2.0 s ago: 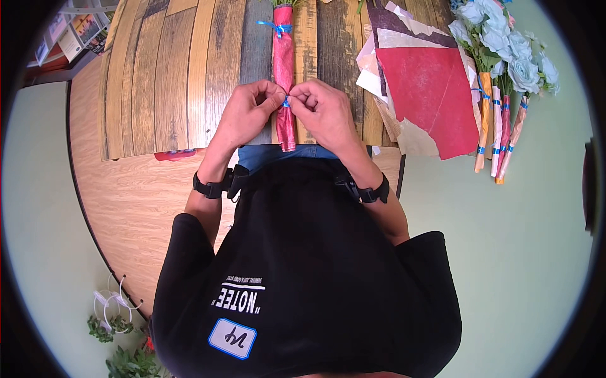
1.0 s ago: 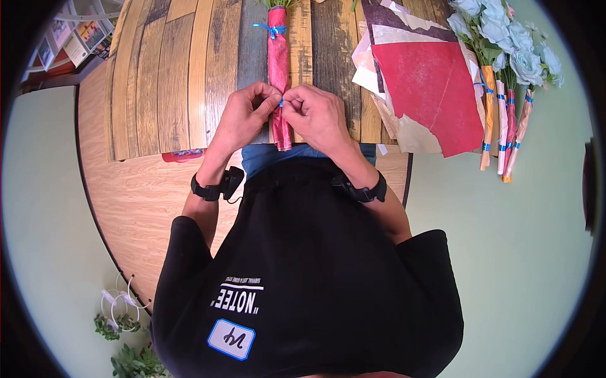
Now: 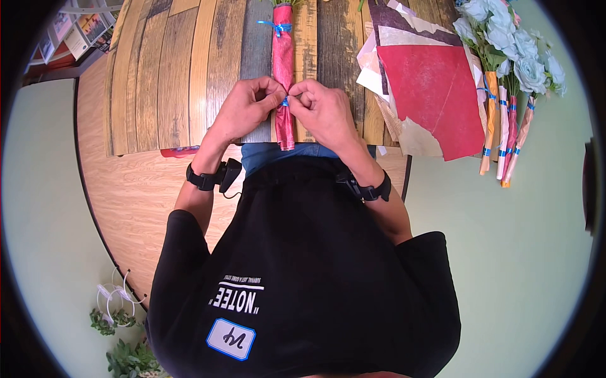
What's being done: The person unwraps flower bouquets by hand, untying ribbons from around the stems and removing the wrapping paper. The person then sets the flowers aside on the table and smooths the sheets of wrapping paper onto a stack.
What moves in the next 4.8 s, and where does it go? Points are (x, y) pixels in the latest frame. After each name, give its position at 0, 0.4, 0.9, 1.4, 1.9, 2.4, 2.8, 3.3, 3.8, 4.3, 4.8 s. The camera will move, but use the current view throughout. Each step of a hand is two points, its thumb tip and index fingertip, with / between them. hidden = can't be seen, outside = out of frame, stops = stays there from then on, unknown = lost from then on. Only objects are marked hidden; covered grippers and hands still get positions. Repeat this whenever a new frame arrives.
right hand: (293, 100)/(296, 95) (292, 104)/(294, 97) (288, 104)/(293, 101) (288, 108)/(297, 105) (287, 109)/(296, 107) (292, 109)/(299, 108) (297, 100)/(300, 106) (305, 99)/(301, 103) (295, 112)/(303, 106) (301, 107)/(304, 107) (307, 109)/(310, 110)

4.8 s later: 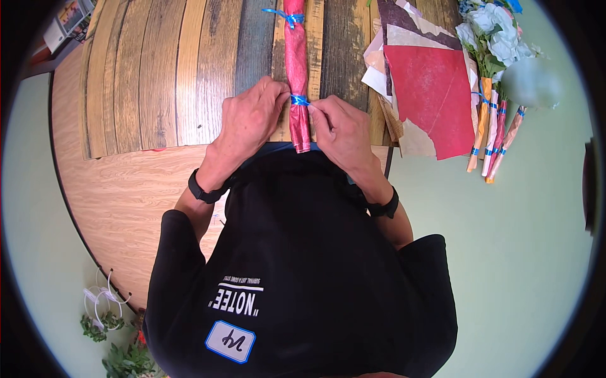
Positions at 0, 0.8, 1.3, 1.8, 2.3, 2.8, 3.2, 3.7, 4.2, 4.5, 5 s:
peach flower bouquet in red paper: (295, 42) (296, 36) (289, 29) (342, 39) (500, 122) (515, 120) (522, 140) (501, 109) (505, 114) stops
blue ribbon: (299, 100) (299, 100) (290, 101) hidden hidden hidden hidden hidden hidden (490, 148) (490, 148)
stack of wrapping paper with red top sheet: (428, 92) (428, 92) (428, 92) (428, 92) (430, 86) (417, 72) (410, 72) (409, 72) (406, 66) (409, 66) (398, 69)
left hand: (287, 96)/(283, 92) (293, 60)/(268, 55) (296, 36)/(281, 37) (359, 63)/(356, 60) (419, 152)/(438, 126) (398, 129)/(416, 98) (404, 60)/(392, 21) (394, 45)/(386, 26) (397, 22)/(385, 14) (399, 27)/(381, 12) (382, 40)/(368, 29)
right hand: (313, 109)/(316, 110) (316, 109)/(323, 104) (303, 98)/(307, 87) (347, 115)/(342, 102) (493, 157)/(489, 151) (507, 146)/(515, 146) (513, 154)/(519, 150) (499, 132)/(492, 127) (501, 137)/(509, 140) (474, 120)/(482, 122) (459, 94)/(463, 100)

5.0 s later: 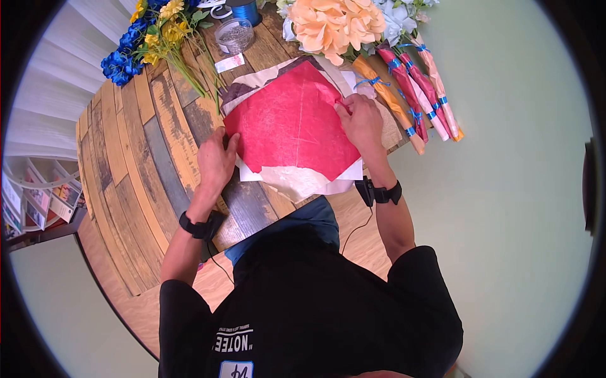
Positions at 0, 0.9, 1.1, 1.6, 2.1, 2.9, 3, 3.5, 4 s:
stack of wrapping paper with red top sheet: (297, 123) (300, 122) (296, 124) (294, 135) (301, 136) (322, 132) (321, 130) (319, 127) (317, 134)
left hand: (236, 135)/(226, 135) (241, 135)/(230, 133) (240, 135)/(230, 133) (245, 131)/(229, 123) (250, 142)/(229, 132) (251, 152)/(233, 135) (251, 152)/(235, 135) (248, 162)/(233, 147) (245, 173)/(234, 156)
right hand: (337, 105)/(348, 104) (334, 106)/(349, 98) (333, 106)/(343, 104) (347, 134)/(358, 133) (349, 136)/(366, 134) (368, 125)/(377, 123) (366, 124)/(376, 119) (364, 123)/(372, 121) (356, 137)/(359, 140)

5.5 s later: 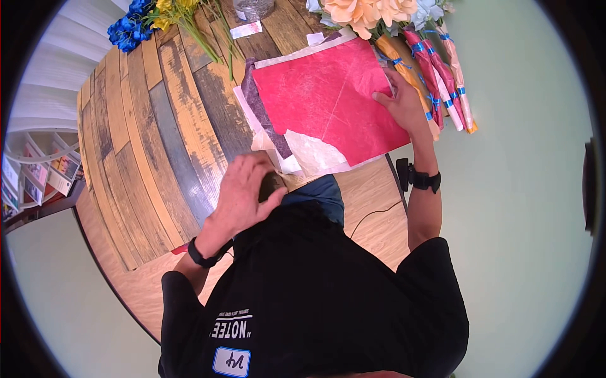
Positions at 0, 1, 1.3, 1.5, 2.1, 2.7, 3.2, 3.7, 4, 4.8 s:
peach flower bouquet in red paper: (422, 55) (422, 55) (422, 55) (422, 55) (422, 55) (422, 55) (422, 55) (422, 55) (417, 54) (401, 58)
stack of wrapping paper with red top sheet: (330, 102) (323, 103) (323, 102) (324, 102) (324, 100) (316, 95) (316, 90) (320, 95) stops
left hand: (279, 186)/(273, 167) (250, 77)/(235, 69) (252, 90)/(240, 66) (280, 103)/(259, 74) (287, 158)/(279, 117) (277, 162)/(267, 127) (267, 159)/(261, 124) (247, 185)/(233, 160) (246, 183)/(233, 161) (245, 181)/(234, 160)
right hand: (374, 94)/(382, 70) (362, 103)/(379, 83) (361, 101)/(374, 79) (359, 98)/(370, 77) (368, 89)/(393, 83) (364, 70)/(371, 57) (368, 80)/(379, 65) (441, 70)/(444, 67) (415, 61)/(412, 73) (398, 65)/(409, 52)

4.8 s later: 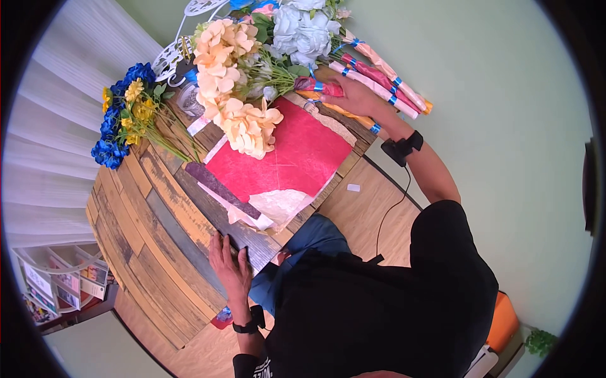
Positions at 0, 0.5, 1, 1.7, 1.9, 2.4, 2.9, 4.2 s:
peach flower bouquet in red paper: (325, 88) (323, 89) (316, 83) (316, 83) (316, 84) stops
light blue flower bouquet in pale peach paper: (362, 46) (362, 46) (362, 46) (362, 46) (362, 46) (362, 46) (362, 47) (354, 28)
right hand: (324, 97)/(330, 78) (332, 102)/(327, 98) (319, 94)/(321, 84) (317, 96)/(322, 84) (314, 98)/(319, 84) (320, 103)/(332, 78) (377, 71)/(385, 61) (360, 53)/(364, 53)

